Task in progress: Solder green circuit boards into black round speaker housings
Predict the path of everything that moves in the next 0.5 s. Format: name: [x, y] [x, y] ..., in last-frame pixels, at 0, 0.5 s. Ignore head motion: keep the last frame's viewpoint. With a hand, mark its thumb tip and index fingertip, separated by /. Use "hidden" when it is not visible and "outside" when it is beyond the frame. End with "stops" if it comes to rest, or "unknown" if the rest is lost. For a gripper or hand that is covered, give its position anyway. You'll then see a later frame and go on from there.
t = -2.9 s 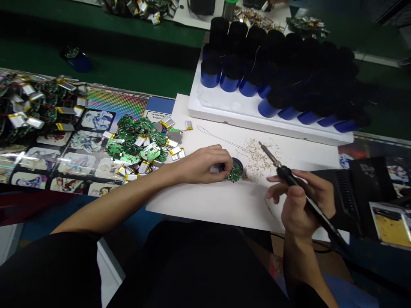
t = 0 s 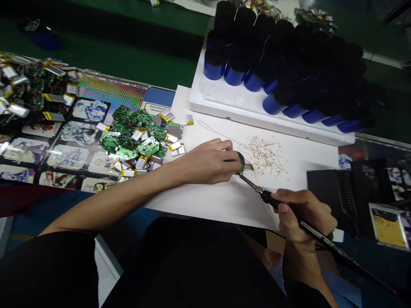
right hand: [277, 199]/[272, 196] [291, 201]/[286, 197]

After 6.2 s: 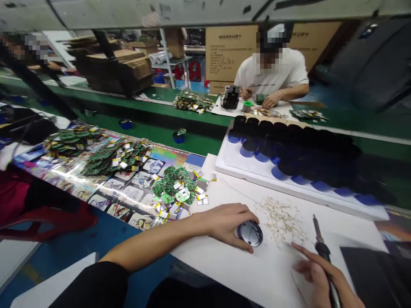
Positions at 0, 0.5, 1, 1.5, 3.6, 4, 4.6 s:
black soldering iron: hidden [318, 262] [315, 263] [319, 265] hidden [348, 264] [294, 240]
black round speaker housing: [250, 233] [249, 223] hidden hidden [244, 225] stops
green circuit board with battery: hidden hidden hidden hidden [175, 169] [226, 175] [260, 222]
left hand: [252, 256]/[256, 225] [250, 243]/[254, 214] [284, 240]/[279, 217] [287, 237]/[281, 217] [176, 167]/[171, 164] [230, 178]/[219, 172] [259, 217]/[246, 212]

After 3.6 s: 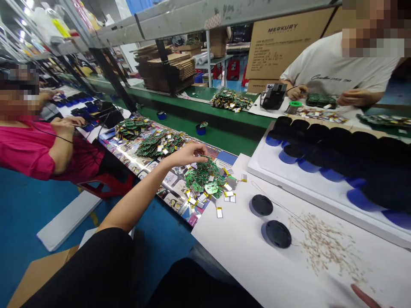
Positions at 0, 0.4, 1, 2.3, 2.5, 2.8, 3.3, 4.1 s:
black soldering iron: hidden outside [349, 269] [359, 276] [354, 271] [331, 263] [316, 257] [337, 256]
black round speaker housing: [277, 234] [277, 234] [277, 234] [283, 231] [283, 230] [286, 231] [288, 228] [292, 229]
green circuit board with battery: [209, 163] [264, 176] [300, 235] [314, 247] [310, 245] [296, 240] [284, 235] [289, 236]
left hand: [211, 160]/[206, 157] [270, 180]/[256, 172] [300, 228]/[281, 220] [280, 248]/[292, 226] [288, 250]/[289, 229] [295, 229]/[285, 226] [294, 229]/[285, 228] [294, 243]/[293, 242]

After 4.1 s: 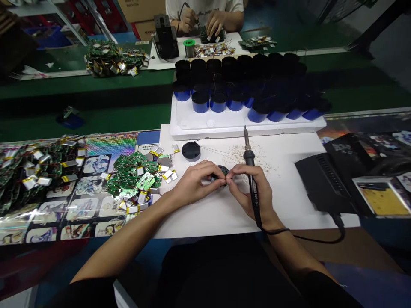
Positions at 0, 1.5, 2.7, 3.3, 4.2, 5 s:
black soldering iron: [251, 171] [255, 173] [252, 172] [252, 173] [275, 177] [265, 187]
left hand: [227, 182]/[226, 181] [226, 181]/[223, 180] [227, 181]/[224, 181] [228, 183]/[223, 179] [216, 178]/[215, 178] [213, 180]/[215, 184]
right hand: [229, 180]/[234, 172] [228, 180]/[240, 173] [228, 181]/[239, 175] [227, 181]/[237, 175] [282, 184]/[279, 163] [263, 186]/[260, 181]

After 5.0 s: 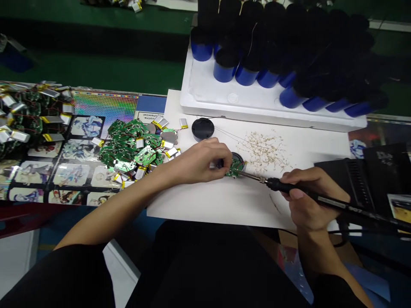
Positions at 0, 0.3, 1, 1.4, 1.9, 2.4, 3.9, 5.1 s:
black soldering iron: [289, 188] [285, 188] [281, 188] [289, 189] [278, 176] [266, 170] [294, 210] [291, 206]
left hand: [224, 168]/[226, 173] [224, 168]/[226, 173] [225, 168]/[226, 173] [226, 168]/[226, 173] [226, 169]/[227, 173] [234, 174]/[234, 175] stops
right hand: [287, 186]/[284, 180] [281, 187]/[278, 179] [277, 185]/[273, 180] [288, 185]/[286, 179] [249, 181]/[255, 168] [238, 179]/[245, 165] [286, 205]/[286, 197] [286, 203]/[288, 198]

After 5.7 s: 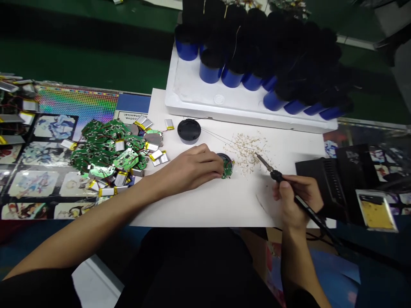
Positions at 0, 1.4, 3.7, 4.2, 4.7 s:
black soldering iron: [286, 186] [275, 187] hidden hidden [302, 181]
black round speaker housing: [223, 163] [208, 166] hidden hidden hidden
green circuit board with battery: [227, 169] [215, 169] hidden hidden hidden
green circuit board with battery: hidden hidden hidden [99, 127] [133, 107]
left hand: [223, 176]/[223, 176] [209, 183]/[207, 172] [142, 131]/[146, 128] [107, 123]/[99, 118] [125, 96]/[136, 87]
right hand: [281, 179]/[284, 179] [270, 184]/[271, 180] unknown

